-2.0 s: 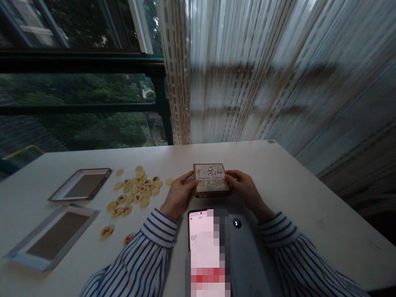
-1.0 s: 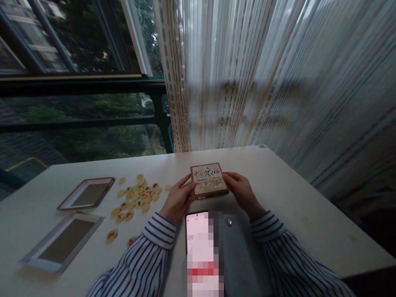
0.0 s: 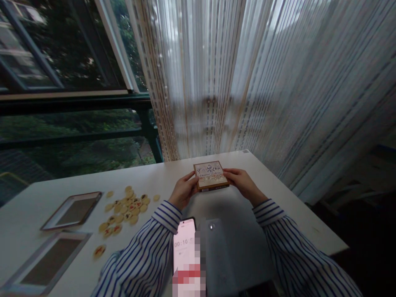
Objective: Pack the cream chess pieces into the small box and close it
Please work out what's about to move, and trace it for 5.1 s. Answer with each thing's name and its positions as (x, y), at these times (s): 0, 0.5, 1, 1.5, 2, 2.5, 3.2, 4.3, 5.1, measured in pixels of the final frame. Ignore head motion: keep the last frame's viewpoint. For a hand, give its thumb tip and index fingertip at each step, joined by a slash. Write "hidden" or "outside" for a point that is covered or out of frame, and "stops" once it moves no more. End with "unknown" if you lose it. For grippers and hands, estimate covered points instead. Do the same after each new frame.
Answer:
closed brown chess box with calligraphy: (211, 176) (221, 173) (230, 172) stops
left hand: (200, 178)/(198, 170) (212, 174)/(208, 168) (223, 173)/(218, 169) (225, 176)/(224, 172) (224, 175)/(224, 172) (222, 174)/(217, 167) (229, 182)/(221, 167) (226, 187)/(222, 172) (225, 184)/(224, 175)
right hand: (223, 174)/(221, 171) (232, 171)/(230, 168) (240, 170)/(239, 168) (241, 173)/(241, 170) (240, 171)/(239, 169) (241, 171)/(239, 170) (236, 174)/(233, 167) (240, 184)/(239, 170) (240, 182)/(236, 170)

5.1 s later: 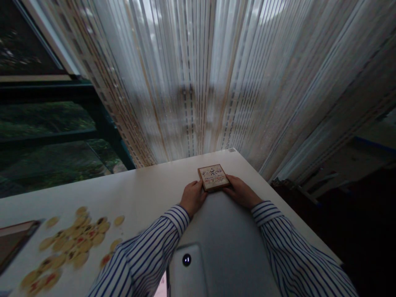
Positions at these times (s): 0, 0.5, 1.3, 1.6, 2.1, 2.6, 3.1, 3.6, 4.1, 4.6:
left hand: (207, 193)/(206, 181) (207, 194)/(206, 180) (194, 194)/(194, 189) (187, 203)/(188, 197) (153, 230)/(156, 219) (113, 273)/(122, 258) outside outside outside outside
right hand: (224, 190)/(220, 175) (224, 190)/(222, 174) (223, 192)/(223, 177) (208, 206)/(205, 193) (184, 226)/(180, 213) (182, 230)/(179, 225) (173, 234)/(172, 226) (116, 253)/(117, 245) (61, 284)/(64, 279) (3, 296)/(23, 295)

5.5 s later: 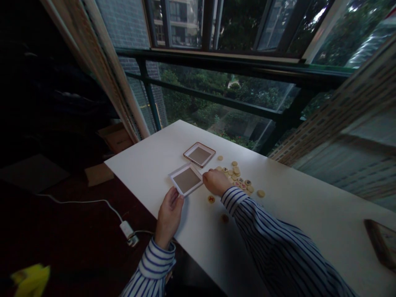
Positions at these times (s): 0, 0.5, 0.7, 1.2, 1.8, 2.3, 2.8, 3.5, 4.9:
white open box tray: (186, 179) (187, 177) (189, 175) (199, 174) (218, 176) (236, 179) (257, 181) (282, 190) (307, 208)
left hand: (182, 194)/(177, 186) (182, 194)/(177, 185) (183, 194)/(177, 184) (189, 193)/(182, 183) (206, 195)/(201, 182) (223, 197)/(218, 182) (241, 197)/(237, 180) (260, 203)/(259, 188) (281, 213)/(281, 202)
right hand: (205, 176)/(206, 181) (207, 176)/(207, 182) (210, 177)/(209, 182) (223, 182)/(218, 180) (243, 190)/(237, 183) (260, 197)/(254, 188) (280, 203)/(274, 194) (306, 217)/(299, 207) (331, 239)/(323, 228)

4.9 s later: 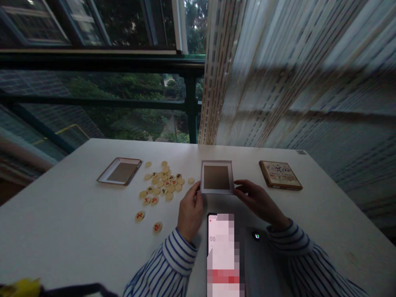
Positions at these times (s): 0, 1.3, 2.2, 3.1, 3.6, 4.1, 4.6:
white open box tray: (217, 177) (217, 185) stops
left hand: (200, 192)/(201, 181) (202, 199)/(206, 190) (202, 200)/(206, 190) (203, 201)/(206, 191) (204, 201)/(207, 192) (205, 200)/(207, 191) (200, 199)/(202, 192)
right hand: (235, 191)/(232, 184) (235, 198)/(232, 192) (234, 199)/(231, 195) (235, 199)/(232, 195) (236, 199)/(234, 195) (238, 195)/(237, 193) (234, 188)/(234, 189)

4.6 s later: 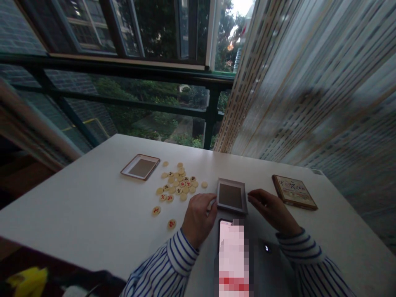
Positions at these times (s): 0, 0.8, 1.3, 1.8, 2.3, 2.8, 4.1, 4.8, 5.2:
round cream chess piece: hidden hidden hidden hidden (169, 186) (168, 186) (178, 183) (207, 187) (218, 189)
left hand: (216, 204)/(218, 197) (171, 188)/(172, 182) (163, 188)/(165, 182) (160, 187)/(165, 181) (161, 188)/(166, 180) (160, 187)/(164, 179) (174, 183)/(172, 178) (204, 188)/(202, 180) (218, 191)/(215, 181)
right hand: (249, 198)/(248, 199) (218, 195)/(217, 196) (190, 192)/(188, 193) (173, 188)/(174, 186) (167, 188)/(169, 186) (167, 188)/(171, 187) (180, 187)/(177, 180) (210, 190)/(205, 184) (221, 193)/(220, 188)

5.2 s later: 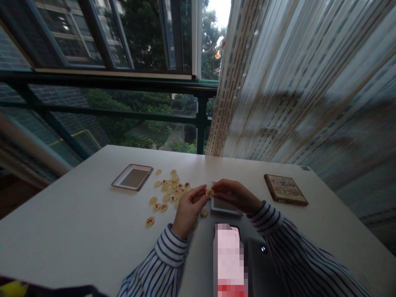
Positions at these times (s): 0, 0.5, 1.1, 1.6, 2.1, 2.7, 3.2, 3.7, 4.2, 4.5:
round cream chess piece: (210, 193) (221, 191) hidden hidden (231, 199) (236, 206) (236, 211) stops
left hand: (211, 195)/(207, 186) (226, 192)/(225, 189) (227, 184)/(230, 184) (227, 191)/(229, 189) (217, 194)/(218, 192) (211, 198)/(212, 195) stops
right hand: (213, 197)/(212, 192) (225, 194)/(222, 192) (229, 192)/(227, 189) (230, 197)/(227, 194) (233, 203)/(230, 200) (238, 207)/(236, 207) (237, 210)/(237, 212) (241, 209)/(235, 211) (240, 212)/(235, 214) (242, 212)/(237, 214)

